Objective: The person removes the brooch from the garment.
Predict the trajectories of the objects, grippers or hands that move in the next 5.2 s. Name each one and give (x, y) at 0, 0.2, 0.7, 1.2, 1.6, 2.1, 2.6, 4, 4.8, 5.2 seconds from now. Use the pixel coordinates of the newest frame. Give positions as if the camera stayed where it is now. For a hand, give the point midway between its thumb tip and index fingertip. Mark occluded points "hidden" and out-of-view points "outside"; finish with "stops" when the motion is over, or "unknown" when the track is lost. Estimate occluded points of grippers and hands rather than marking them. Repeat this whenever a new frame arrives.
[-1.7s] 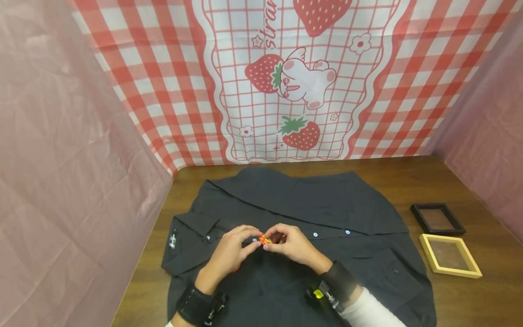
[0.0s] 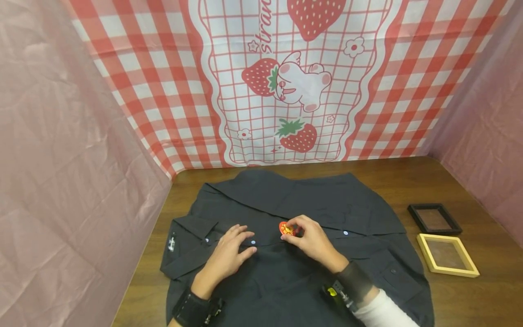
red round brooch with yellow pattern: (286, 229) (290, 228) (298, 223) (307, 221) (313, 221) (323, 219) (331, 217) (357, 216) (372, 215) (381, 213)
left hand: (260, 241) (258, 240) (255, 236) (252, 236) stops
right hand: (288, 232) (292, 230) (299, 225) (307, 223) (314, 224) (323, 220) (331, 218) (357, 216) (371, 215) (381, 213)

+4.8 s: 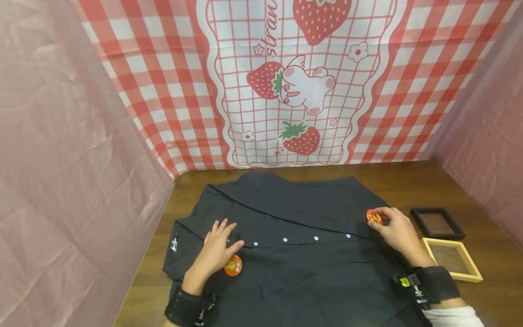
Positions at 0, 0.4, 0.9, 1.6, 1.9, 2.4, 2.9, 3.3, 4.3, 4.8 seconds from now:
red round brooch with yellow pattern: (375, 218) (384, 216) (396, 215) (407, 213) (413, 212) (421, 211) (429, 214) (431, 218) stops
right hand: (374, 217) (384, 216) (395, 214) (406, 211) (412, 211) (422, 210) (432, 214) (436, 218) (438, 224) (439, 222)

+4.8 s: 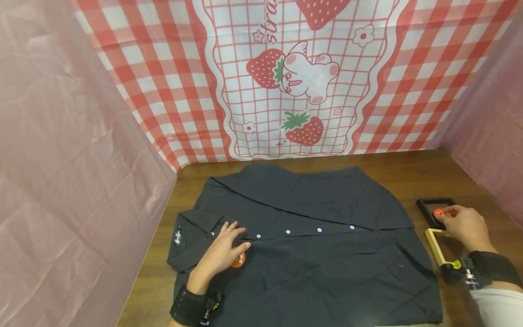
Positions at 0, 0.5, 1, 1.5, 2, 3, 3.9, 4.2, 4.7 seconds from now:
right hand: (446, 214) (448, 212) (444, 208) (440, 198) (433, 196) (416, 194) (404, 194) (397, 195) (387, 199)

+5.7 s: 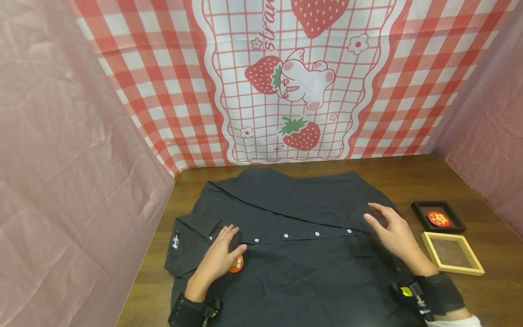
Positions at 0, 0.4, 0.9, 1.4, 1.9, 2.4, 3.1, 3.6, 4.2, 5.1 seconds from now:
right hand: (371, 209) (366, 213) (357, 216) (347, 214) (337, 218) (333, 220) (329, 222) (321, 224) (311, 228) (293, 238)

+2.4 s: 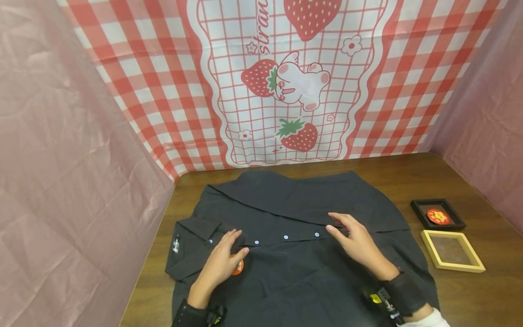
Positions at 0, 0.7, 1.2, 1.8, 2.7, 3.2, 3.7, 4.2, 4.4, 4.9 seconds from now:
right hand: (332, 220) (327, 222) (320, 225) (310, 228) (292, 239) (286, 244) (282, 246) (276, 250) (275, 250) (269, 254)

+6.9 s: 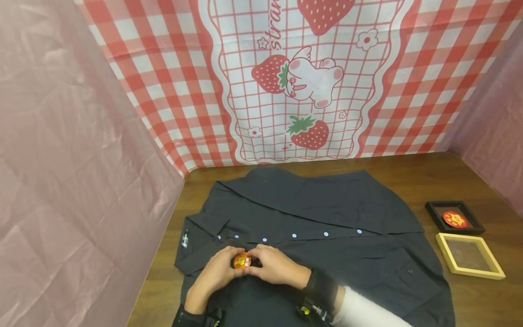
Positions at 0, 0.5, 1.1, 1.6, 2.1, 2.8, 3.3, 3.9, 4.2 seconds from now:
orange round brooch: (242, 262) (242, 262) (241, 262) (240, 261) (241, 257) (243, 251) stops
left hand: (252, 261) (250, 264) (247, 264) (246, 262) (247, 257) (248, 250) (250, 247) (246, 252) (245, 251)
right hand: (251, 263) (249, 264) (252, 264) (251, 262) (250, 259) (252, 255) stops

